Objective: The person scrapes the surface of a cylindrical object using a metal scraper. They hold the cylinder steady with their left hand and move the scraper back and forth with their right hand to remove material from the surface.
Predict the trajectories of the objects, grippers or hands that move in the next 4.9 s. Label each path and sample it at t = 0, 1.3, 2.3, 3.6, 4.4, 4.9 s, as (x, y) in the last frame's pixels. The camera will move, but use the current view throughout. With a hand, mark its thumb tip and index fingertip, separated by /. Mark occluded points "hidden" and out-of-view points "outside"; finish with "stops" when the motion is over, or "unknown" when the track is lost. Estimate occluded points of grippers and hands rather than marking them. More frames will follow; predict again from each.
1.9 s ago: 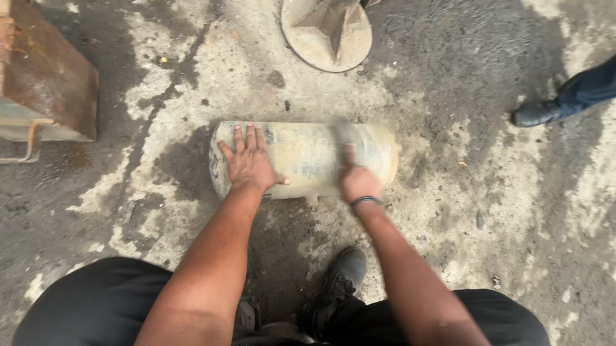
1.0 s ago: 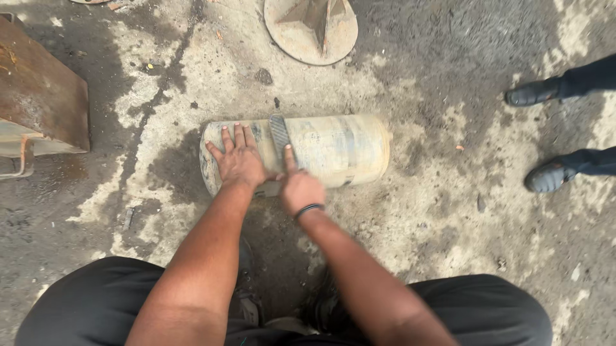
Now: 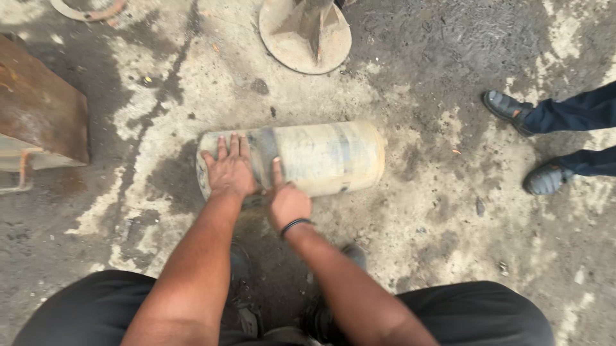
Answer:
flat metal scraper: (270, 153) (314, 139) (272, 153) (376, 145) (355, 137) (380, 145)
left hand: (263, 193)/(240, 135) (268, 196)/(234, 137) (268, 194)/(234, 137) (256, 195)/(227, 137) (253, 183)/(193, 138) (254, 168)/(194, 146)
right hand: (285, 186)/(288, 157) (320, 165)/(327, 173) (281, 191)/(290, 166) (363, 166)/(374, 154) (336, 166)/(351, 143) (365, 163)/(379, 147)

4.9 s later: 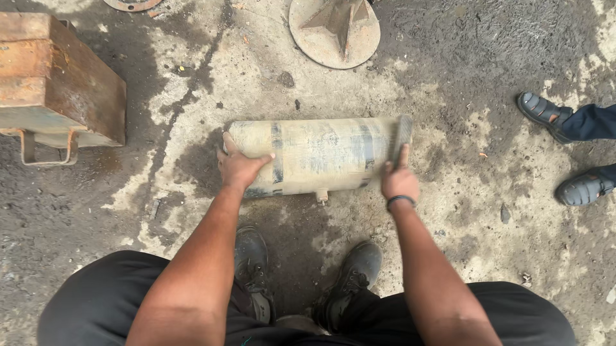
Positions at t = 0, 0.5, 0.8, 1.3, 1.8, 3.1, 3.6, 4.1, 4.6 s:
beige metal cylinder tank: (316, 157) (340, 155) (341, 155) stops
flat metal scraper: (401, 141) (332, 150) (352, 150) (378, 140) (364, 137) (299, 122) (297, 127) (300, 161) (304, 188)
left hand: (274, 158)/(220, 133) (286, 141)/(252, 141) (278, 137)/(258, 141) (266, 140)/(250, 140) (262, 144)/(252, 151) (272, 142)/(253, 142) (278, 149)/(253, 140) stops
right hand: (385, 158)/(401, 143) (338, 169)/(342, 188) (341, 176)/(348, 173) (358, 159)/(361, 157) (348, 165)/(370, 143) (294, 148)/(309, 125) (296, 156)/(311, 133) (298, 190)/(313, 164) (296, 210)/(310, 181)

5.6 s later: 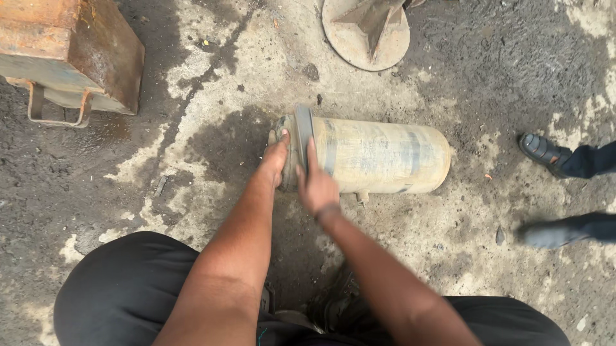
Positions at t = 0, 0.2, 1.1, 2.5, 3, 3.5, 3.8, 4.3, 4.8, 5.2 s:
flat metal scraper: (305, 135) (303, 190) (306, 117) (325, 193) (331, 149) (327, 118) (323, 185) (323, 186) (326, 134) (339, 125)
left hand: (286, 131)/(273, 133) (286, 127)/(279, 133) (283, 133)/(276, 132) (281, 133)/(274, 133) (282, 133)/(274, 131) (286, 134)/(271, 131) (301, 139)/(268, 133) stops
right hand: (300, 170)/(316, 144) (298, 210)/(311, 179) (295, 149)/(316, 122) (315, 211)/(333, 184) (321, 177)/(340, 155) (321, 148)/(337, 124) (314, 207)/(331, 182) (316, 208)/(334, 183) (316, 166)/(336, 142) (326, 146)/(347, 128)

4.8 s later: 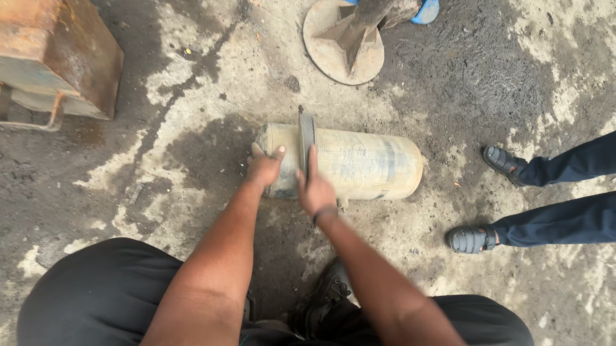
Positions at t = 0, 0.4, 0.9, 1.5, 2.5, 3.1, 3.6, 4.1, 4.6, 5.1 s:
flat metal scraper: (307, 142) (320, 134) (302, 172) (304, 191) (308, 140) (292, 154) (299, 143) (355, 150) (388, 150) (356, 148)
left hand: (283, 150)/(250, 144) (283, 149)/(249, 144) (280, 147)/(250, 143) (271, 143)/(252, 145) (270, 143)/(251, 145) (268, 143)/(250, 146) (267, 144)/(253, 149) (265, 145)/(250, 146) (288, 170)/(245, 149) (285, 175)/(247, 152)
right hand: (297, 173)/(317, 150) (307, 154)/(328, 137) (296, 203)/(313, 178) (292, 206)/(312, 180) (297, 171)/(318, 149) (290, 187)/(308, 160) (296, 168)/(301, 172) (343, 165)/(347, 172) (371, 165)/(384, 159) (350, 165)/(355, 172)

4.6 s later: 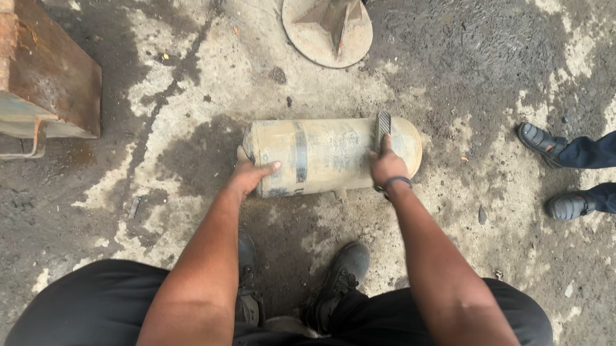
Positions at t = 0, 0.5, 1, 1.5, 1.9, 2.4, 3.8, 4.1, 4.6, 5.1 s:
flat metal scraper: (383, 134) (348, 136) (292, 137) (261, 139) (396, 133) (369, 136) (277, 186) (269, 121) (274, 124) (280, 162)
left hand: (279, 167)/(235, 150) (278, 173)/(238, 153) (277, 173)/(241, 155) (272, 172)/(245, 160) (279, 175)/(264, 164) (276, 173)/(238, 157) (255, 148)/(249, 145) (256, 150)/(253, 155) (257, 150)/(254, 153) (256, 148)/(249, 146)
right hand: (367, 151)/(381, 143) (345, 154)/(351, 160) (293, 161)/(307, 151) (267, 171)/(275, 144) (376, 152)/(390, 141) (361, 152)/(369, 148) (271, 214)/(284, 179) (262, 143)/(273, 111) (269, 155)/(285, 126) (274, 192)/(291, 163)

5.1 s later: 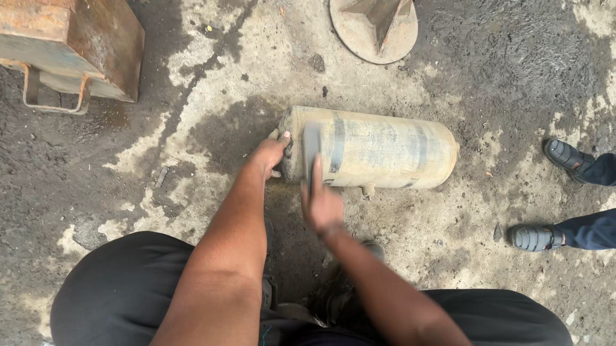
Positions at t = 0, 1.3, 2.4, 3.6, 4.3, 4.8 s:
flat metal scraper: (312, 152) (328, 116) (328, 145) (310, 131) (305, 110) (305, 117)
left hand: (288, 135)/(279, 131) (284, 136)/(274, 132) (286, 132)/(277, 124) (309, 175)/(273, 130) stops
right hand: (301, 181)/(323, 154) (318, 144)/(338, 120) (316, 177)/(337, 154) (305, 158)/(316, 123) (299, 121)/(304, 106) (302, 141)/(310, 122)

